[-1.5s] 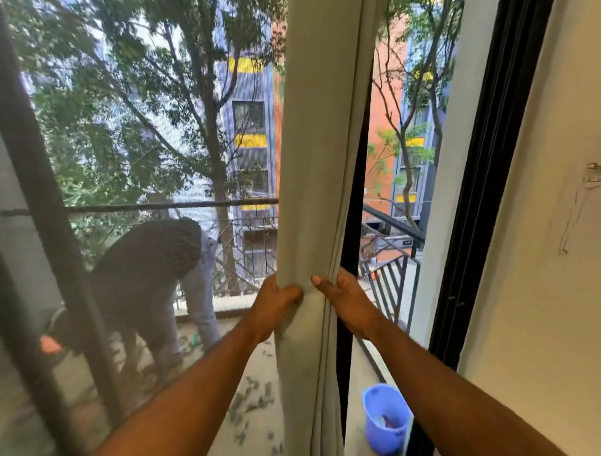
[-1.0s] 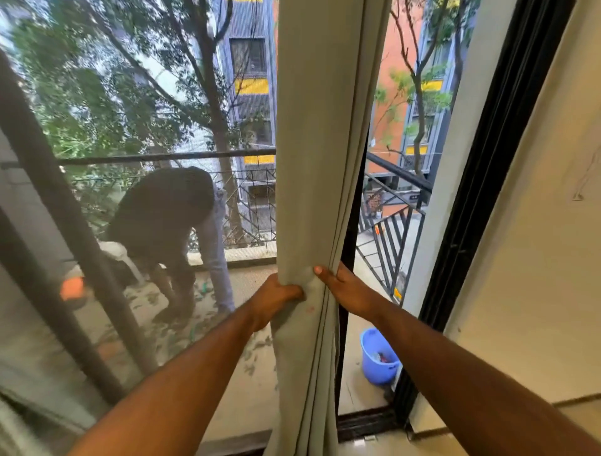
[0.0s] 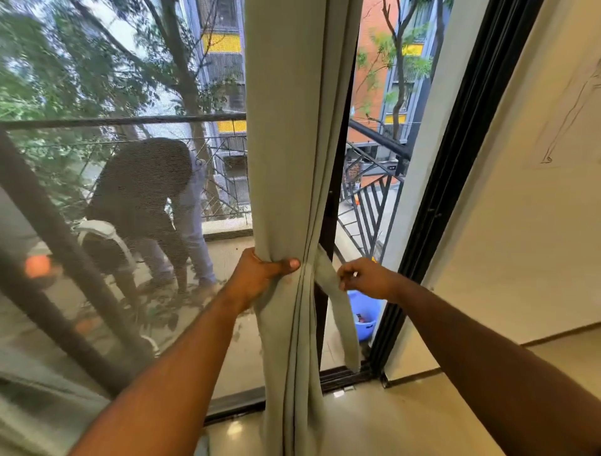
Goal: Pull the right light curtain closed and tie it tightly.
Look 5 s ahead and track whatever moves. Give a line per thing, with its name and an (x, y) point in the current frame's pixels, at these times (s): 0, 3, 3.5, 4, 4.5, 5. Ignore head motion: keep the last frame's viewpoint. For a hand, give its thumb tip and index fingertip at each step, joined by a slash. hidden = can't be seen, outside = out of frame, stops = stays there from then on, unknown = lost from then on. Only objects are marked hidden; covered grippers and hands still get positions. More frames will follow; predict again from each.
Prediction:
light gray-green curtain: (286, 216) (278, 204) (271, 202) (269, 204) (288, 203) (279, 199)
fabric curtain tieback: (338, 301) (280, 240) (273, 236) (264, 246) (283, 251) (277, 245)
left hand: (302, 265)/(289, 248) (269, 259)/(260, 238) (258, 272)/(250, 218) (267, 268)/(262, 230) (293, 260)/(273, 221) (283, 250)/(275, 223)
right hand: (348, 288)/(338, 286) (279, 241)/(284, 237) (290, 219)/(294, 222) (271, 244)/(289, 214) (297, 246)/(302, 228) (297, 247)/(290, 246)

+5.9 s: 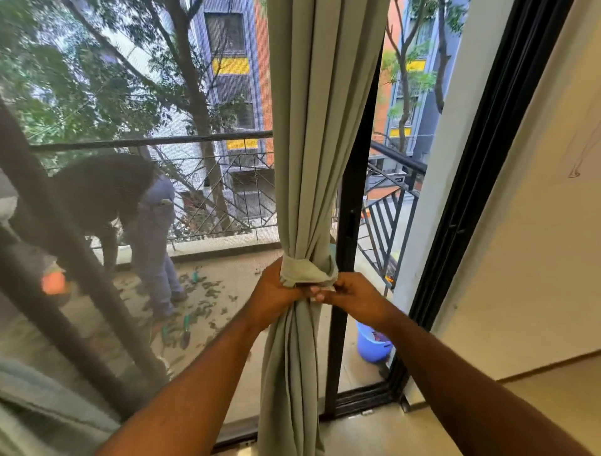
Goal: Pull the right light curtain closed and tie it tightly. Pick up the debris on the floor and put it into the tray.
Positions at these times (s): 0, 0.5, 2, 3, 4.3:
light gray-green curtain: (306, 230) (306, 232) outside stops
fabric curtain tieback: (307, 272) (309, 271) (355, 260) hidden hidden
left hand: (314, 292)/(307, 263) (318, 291)/(301, 252) outside outside outside
right hand: (313, 296)/(310, 290) (333, 298)/(333, 268) outside outside outside

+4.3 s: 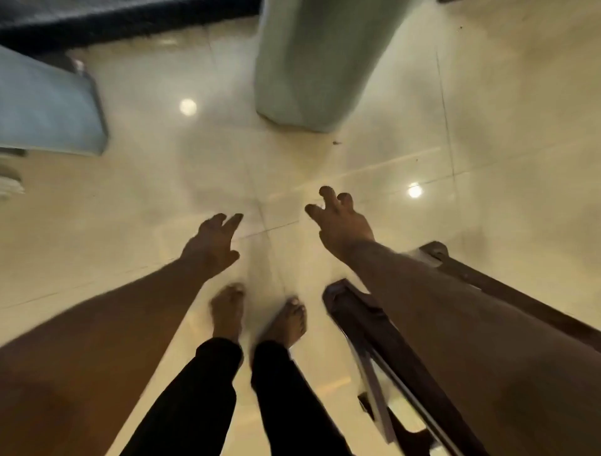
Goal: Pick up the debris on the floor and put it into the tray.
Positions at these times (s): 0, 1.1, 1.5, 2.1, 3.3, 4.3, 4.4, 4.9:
cut-glass tumbler: (9, 183) (13, 190) (50, 227) outside outside outside outside hidden
clear square plastic container: (322, 205) (48, 206) hidden hidden outside hidden hidden hidden
left hand: (237, 253)/(236, 212) (11, 206)/(5, 176) (46, 245)/(46, 207) outside outside unknown
right hand: (335, 228)/(312, 211) (84, 213)/(58, 191) (104, 257)/(75, 227) outside outside unknown

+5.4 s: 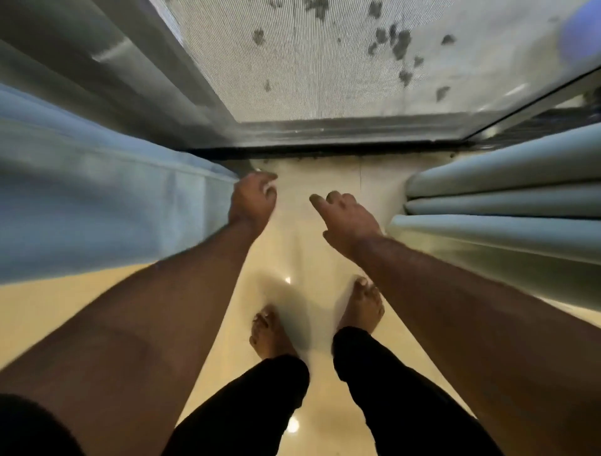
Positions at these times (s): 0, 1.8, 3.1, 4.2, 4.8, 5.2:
small white battery: (269, 187) hidden (404, 239) outside outside outside
small white battery: (537, 152) (537, 152) (443, 263) hidden outside outside
left hand: (270, 190)/(272, 179) (490, 167)/(493, 165) (407, 243)/(411, 240) unknown
right hand: (337, 225)/(317, 197) (546, 207)/(558, 198) (427, 274)/(439, 252) unknown

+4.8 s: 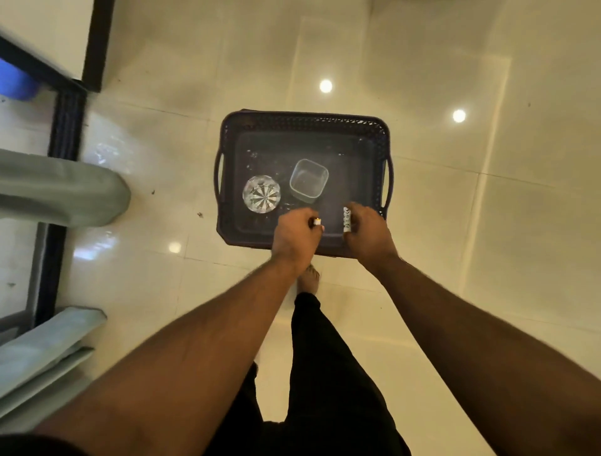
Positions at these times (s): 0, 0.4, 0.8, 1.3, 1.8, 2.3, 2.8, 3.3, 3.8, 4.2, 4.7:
small white battery: (317, 222) (334, 215) (331, 215) stops
small white battery: hidden hidden hidden hidden hidden (35, 426) (35, 426) (35, 426) (35, 426) (34, 426) (44, 417)
small white battery: hidden hidden hidden hidden hidden (45, 423) (45, 423) (45, 423) (45, 423) (45, 423) (55, 412)
left hand: (320, 224)/(317, 215) (336, 214)/(335, 213) (332, 213)/(331, 213) (320, 223)/(316, 225) (216, 322)/(210, 309) outside outside outside outside (36, 437)/(32, 432) (41, 423)/(47, 423)
right hand: (346, 233)/(345, 208) (355, 222)/(353, 209) (342, 226)/(343, 211) (343, 232)/(345, 208) (252, 316)/(238, 305) outside outside outside (36, 452)/(31, 448) (48, 423)/(47, 418) (52, 414)/(56, 408)

